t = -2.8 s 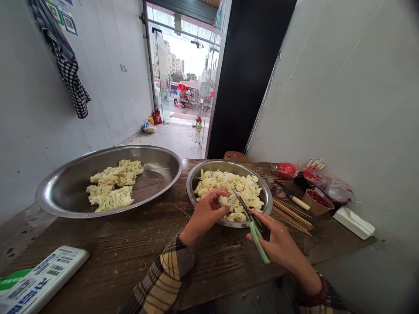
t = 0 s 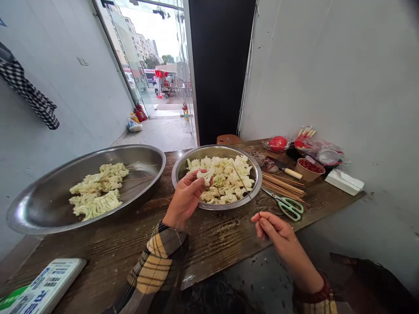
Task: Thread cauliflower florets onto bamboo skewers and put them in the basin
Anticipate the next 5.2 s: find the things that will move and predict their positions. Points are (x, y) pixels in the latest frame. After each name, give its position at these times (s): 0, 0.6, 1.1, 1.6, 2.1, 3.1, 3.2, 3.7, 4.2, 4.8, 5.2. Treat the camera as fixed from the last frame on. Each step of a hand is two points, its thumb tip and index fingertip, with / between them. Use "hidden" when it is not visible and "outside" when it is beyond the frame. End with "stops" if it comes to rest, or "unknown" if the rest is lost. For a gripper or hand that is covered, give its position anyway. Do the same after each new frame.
bamboo skewer: (260, 217) (234, 210) (224, 202) (225, 208) (228, 204) (222, 190) (220, 193) stops
long-stemmed cauliflower floret: (205, 176) (204, 178) (204, 180) (198, 178) (199, 179) (198, 176) (195, 177) (197, 176) (196, 177) (197, 179) (200, 180)
left hand: (205, 179)/(205, 172) (207, 182)/(205, 173) (209, 185)/(206, 175) (203, 181)/(201, 173) (206, 184)/(204, 174) (195, 178)/(194, 173) (193, 178)/(193, 173) (198, 181)/(195, 174) (196, 180)/(195, 173) (200, 182)/(200, 176) (204, 184)/(202, 177)
right hand: (261, 219)/(252, 220) (243, 224)/(234, 222) (228, 214)/(223, 220) (231, 220)/(227, 226) (231, 214)/(225, 214) (220, 194)/(212, 185) (219, 196)/(210, 188) (218, 197)/(208, 191) stops

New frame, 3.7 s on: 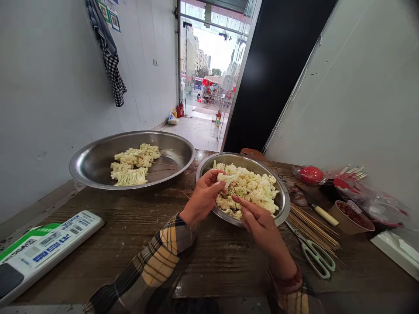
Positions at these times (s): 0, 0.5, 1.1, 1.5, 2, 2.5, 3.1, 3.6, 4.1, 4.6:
bamboo skewer: (243, 207) (243, 206) (242, 208) (242, 205) (241, 204) (240, 206) (241, 206) (243, 205) (241, 205) (238, 199)
long-stemmed cauliflower floret: (227, 178) (225, 177) (226, 181) (227, 182) (225, 182) (225, 184) (226, 186) (234, 194) (232, 193) (229, 191)
left hand: (226, 182)/(225, 174) (225, 181)/(225, 174) (228, 185)/(228, 179) (230, 188)/(230, 180) (229, 185)/(225, 179) (226, 185)/(226, 184) (230, 188)/(228, 186) (238, 197)/(236, 194) (238, 193)/(237, 191) (234, 188)/(233, 190)
right hand: (241, 207)/(231, 197) (241, 208)/(231, 198) (240, 208)/(229, 201) (241, 205)/(231, 200) (240, 206)/(230, 200) (238, 208)/(228, 206) (240, 208)/(231, 208) (242, 204)/(235, 211) (239, 206)/(233, 209) (241, 205)/(232, 206)

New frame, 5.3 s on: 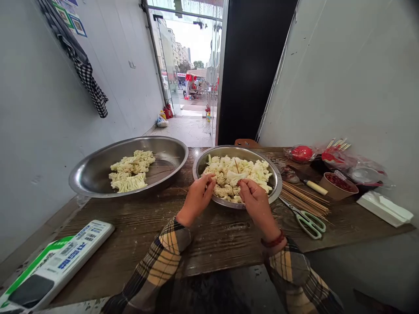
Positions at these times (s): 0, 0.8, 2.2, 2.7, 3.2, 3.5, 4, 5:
bamboo skewer: (250, 188) (276, 192) (239, 206) (239, 207) (240, 209) (243, 205) (243, 203) (242, 201)
long-stemmed cauliflower floret: (242, 184) (270, 188) (233, 205) (234, 206) (235, 207) (237, 204) (238, 202) (240, 200)
pale cauliflower floret: hidden hidden (214, 186) (213, 187) (215, 191) (225, 192) (229, 191) (238, 193)
left hand: (215, 182)/(216, 175) (216, 207)/(218, 198) (222, 182)/(218, 188) (223, 186)/(217, 186) (225, 190)/(216, 194) (233, 195)/(230, 198) (232, 190)/(233, 190) (241, 194)/(235, 201)

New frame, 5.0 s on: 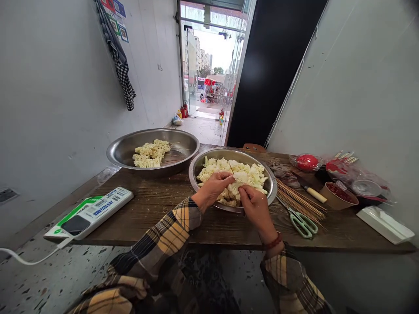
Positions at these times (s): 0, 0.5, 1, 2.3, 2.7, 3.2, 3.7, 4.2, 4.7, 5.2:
bamboo skewer: (239, 186) (257, 183) (255, 182) (242, 187) (242, 188) (239, 191) stops
long-stemmed cauliflower floret: (238, 185) (257, 178) (252, 178) (238, 184) (238, 184) (235, 187) stops
pale cauliflower floret: (236, 178) (260, 171) (257, 172) (241, 177) (241, 177) (238, 180) (238, 179) (236, 182) stops
left hand: (239, 178)/(233, 185) (228, 167)/(230, 169) (239, 197)/(241, 196) (225, 167)/(222, 172) (225, 171)/(225, 171) (220, 167)/(219, 165) (226, 174)/(225, 169) (221, 170)/(217, 166) stops
right hand: (241, 189)/(237, 196) (257, 183)/(253, 192) (256, 183)/(252, 193) (243, 189)/(244, 201) (242, 189)/(244, 201) (239, 193)/(242, 205) stops

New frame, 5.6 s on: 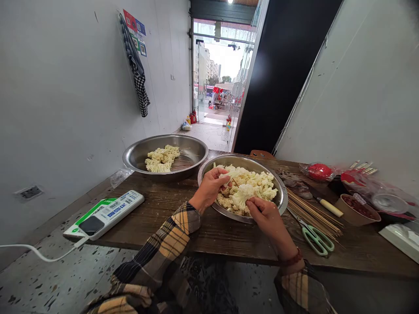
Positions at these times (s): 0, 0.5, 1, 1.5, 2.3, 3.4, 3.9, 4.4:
bamboo skewer: (247, 200) (248, 200) (247, 199) (248, 199) (249, 200) (249, 198) (246, 196) (257, 193)
long-stemmed cauliflower floret: (244, 196) (244, 196) (243, 196) (244, 195) (245, 195) (245, 193) (242, 192) (254, 188)
pale cauliflower floret: (245, 189) (246, 189) (245, 189) (246, 189) (248, 189) (248, 187) (245, 185) (257, 181)
small cauliflower floret: (225, 176) (226, 177) (225, 177) (226, 176) (228, 180) (236, 181) (236, 180) (248, 176)
left hand: (232, 178)/(227, 175) (233, 179)/(228, 175) (232, 178)/(227, 175) (233, 178)/(226, 175) (235, 180)/(229, 178) (242, 182)/(240, 184) (238, 179)/(233, 184) (230, 168)/(235, 171)
right hand: (247, 203)/(250, 215) (248, 202)/(252, 215) (247, 202)/(254, 215) (248, 202)/(255, 215) (249, 201)/(256, 215) (249, 198)/(253, 214) (247, 201)/(241, 202) (257, 196)/(251, 202)

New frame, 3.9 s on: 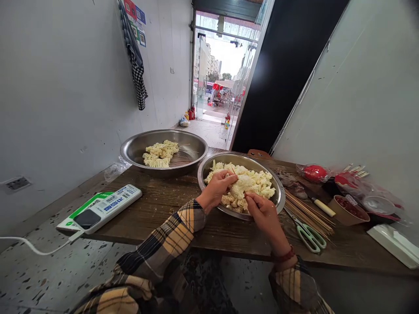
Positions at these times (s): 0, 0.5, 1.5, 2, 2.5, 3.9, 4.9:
bamboo skewer: (246, 194) (257, 191) (284, 191) (278, 190) (278, 189) (251, 194) (248, 195)
long-stemmed cauliflower floret: (242, 189) (254, 186) (287, 183) (279, 182) (278, 181) (246, 189) (243, 190)
pale cauliflower floret: (245, 182) (257, 179) (290, 176) (283, 176) (283, 176) (248, 181) (245, 182)
small cauliflower floret: (237, 177) (249, 174) (289, 165) (283, 165) (281, 164) (241, 171) (240, 172)
small cauliflower floret: hidden hidden hidden hidden (245, 177) (229, 167) (231, 166)
left hand: (239, 176)/(233, 181) (231, 166)/(235, 168) (238, 169)/(239, 169) (256, 189)/(260, 187) (242, 182)/(247, 181) (229, 168)/(224, 166) (232, 169)/(231, 169)
right hand: (247, 198)/(241, 199) (257, 194)/(251, 199) (284, 190)/(274, 193) (281, 190)/(271, 191) (280, 190)/(270, 193) (253, 197)/(245, 198) (250, 198)/(243, 200)

